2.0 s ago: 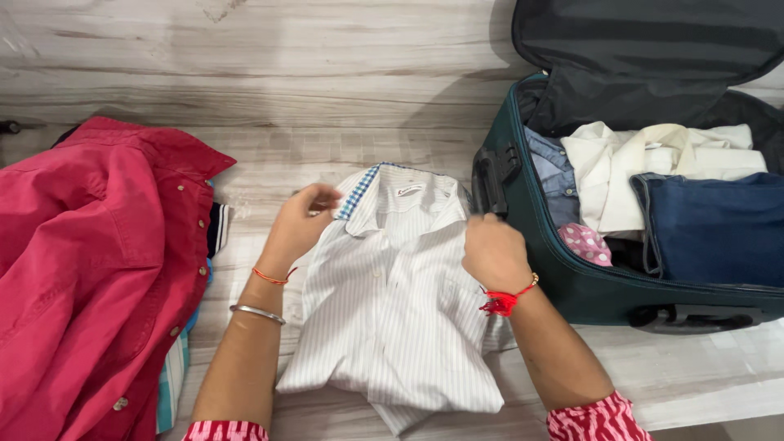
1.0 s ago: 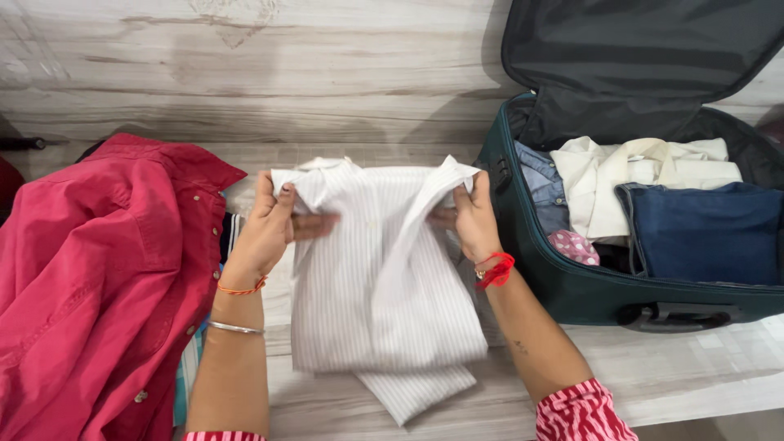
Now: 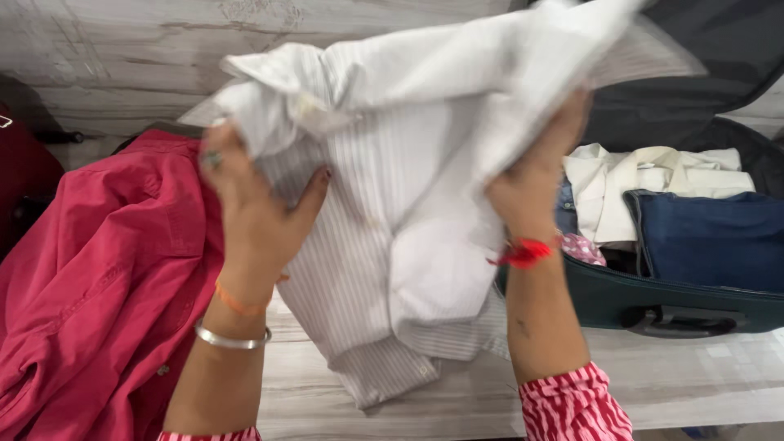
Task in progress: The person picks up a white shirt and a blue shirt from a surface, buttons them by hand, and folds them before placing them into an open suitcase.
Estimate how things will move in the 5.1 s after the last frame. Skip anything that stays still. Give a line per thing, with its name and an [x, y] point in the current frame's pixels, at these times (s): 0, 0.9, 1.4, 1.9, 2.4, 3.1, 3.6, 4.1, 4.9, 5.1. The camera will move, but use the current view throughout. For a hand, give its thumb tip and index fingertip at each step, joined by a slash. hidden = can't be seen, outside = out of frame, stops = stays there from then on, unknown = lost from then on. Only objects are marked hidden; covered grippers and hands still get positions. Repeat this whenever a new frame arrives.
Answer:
white pinstriped shirt with blue checked collar: [398, 196] [387, 271] [394, 264] stops
left hand: [321, 182]/[228, 131] [392, 256]/[386, 247] [376, 247]/[384, 238] [381, 261]/[388, 243] [383, 264]/[387, 247] stops
right hand: [485, 138]/[531, 77] [400, 303]/[378, 278] [388, 268]/[391, 260] [393, 257]/[391, 253] stops

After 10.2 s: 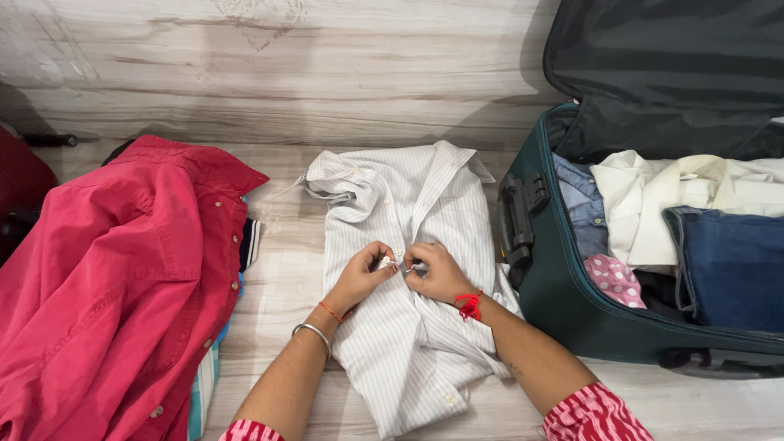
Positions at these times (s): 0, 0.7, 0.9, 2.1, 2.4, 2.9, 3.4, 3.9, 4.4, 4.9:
white pinstriped shirt with blue checked collar: [410, 282] [410, 278] [407, 273] [406, 255] [406, 256] [407, 254] [408, 255] [408, 254] [407, 249] [406, 247]
left hand: [396, 269]/[392, 263] [408, 292]/[403, 277] [397, 273]/[392, 265] [396, 270]/[400, 251] [409, 283]/[401, 254] [402, 282]/[401, 268] [399, 286]/[399, 276] [396, 282]/[398, 274] [394, 275]/[390, 270] [398, 276]/[392, 272]
right hand: [411, 275]/[412, 268] [415, 268]/[413, 258] [406, 294]/[410, 281] [403, 279]/[412, 265] [407, 270]/[409, 266] [404, 264]/[415, 269] [402, 269]/[404, 270] [406, 276]/[405, 271] [406, 270]/[400, 265] [408, 267]/[401, 263]

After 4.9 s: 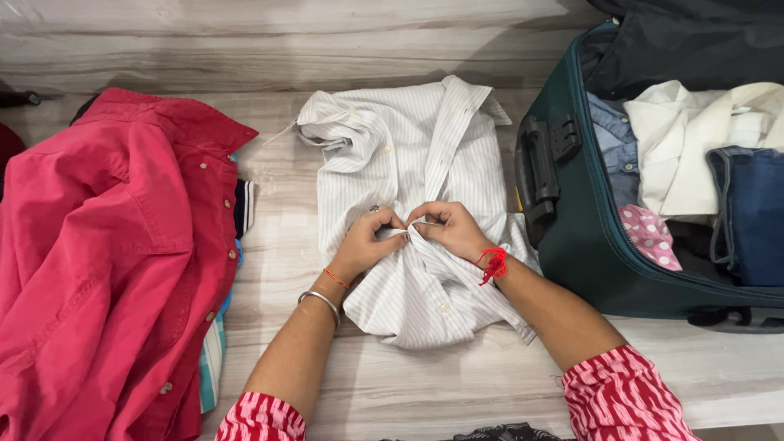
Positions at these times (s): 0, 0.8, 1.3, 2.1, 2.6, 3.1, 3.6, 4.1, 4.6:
white pinstriped shirt with blue checked collar: [414, 208] [413, 210] [414, 213] [413, 210] [412, 207] [407, 201] [374, 202] [383, 218] [396, 205]
left hand: [406, 240]/[400, 236] [407, 241]/[398, 234] [410, 242]/[404, 238] [405, 239]/[398, 240] [375, 201]/[370, 211] [329, 187]/[332, 190] [143, 192]/[152, 186] [380, 301]/[369, 238] [379, 278]/[389, 190]
right hand: [417, 230]/[410, 225] [416, 231]/[411, 222] [418, 231]/[416, 225] [415, 239]/[416, 232] [421, 229]/[412, 226] [462, 195]/[452, 187] [500, 170]/[486, 163] [440, 330]/[425, 242] [485, 183]/[497, 145]

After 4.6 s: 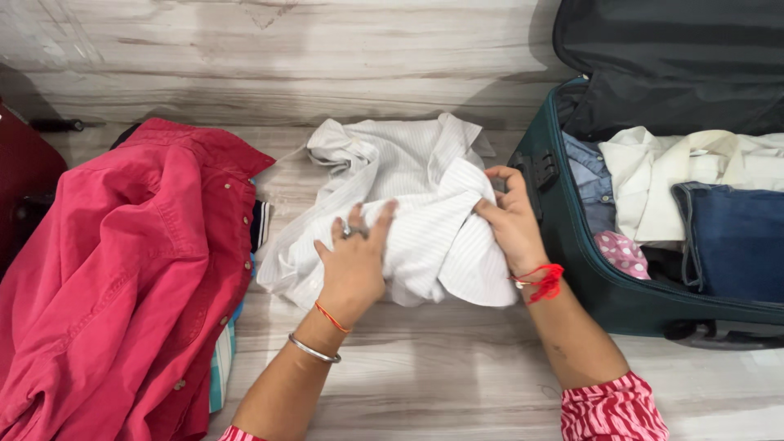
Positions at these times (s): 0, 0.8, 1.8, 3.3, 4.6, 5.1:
white pinstriped shirt with blue checked collar: [398, 220] [404, 263] [404, 262] [396, 322] [341, 233] [350, 204]
left hand: [381, 286]/[393, 207] [266, 226]/[269, 200] [268, 262]/[282, 231] [315, 239]/[294, 229] [173, 124]/[200, 83] [176, 133]/[190, 111]
right hand: [476, 204]/[485, 172] [557, 226]/[539, 200] [516, 339]/[504, 287] [463, 202]/[470, 185] [425, 216]/[429, 201] [467, 151]/[482, 119]

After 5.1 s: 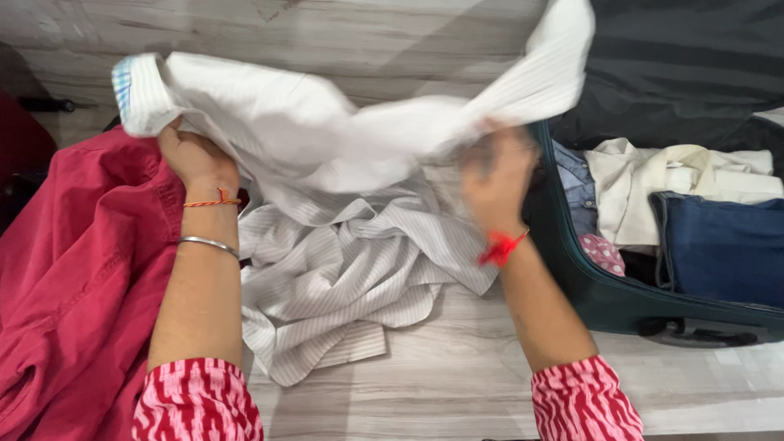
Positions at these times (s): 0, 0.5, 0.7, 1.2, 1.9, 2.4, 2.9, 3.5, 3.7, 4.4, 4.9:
white pinstriped shirt with blue checked collar: [349, 196] [341, 233] [327, 228] [326, 232] [323, 232] stops
left hand: [174, 115]/[189, 93] [330, 160]/[312, 130] [417, 222]/[419, 196] [420, 222]/[415, 191] [421, 207]/[422, 207] [419, 206]/[419, 204] [424, 210]/[418, 210] [419, 212]/[411, 215] [415, 212]/[407, 215] [411, 207]/[414, 209] [411, 211]/[416, 212]
right hand: [468, 150]/[485, 119] [362, 321]/[355, 303] [421, 251]/[422, 247] [461, 191]/[460, 188] [459, 190]/[475, 183] [429, 208]/[428, 199] [435, 210]/[433, 203] [426, 213]/[425, 206] [427, 211]/[426, 206] [427, 211]/[424, 204] [433, 214]/[422, 205]

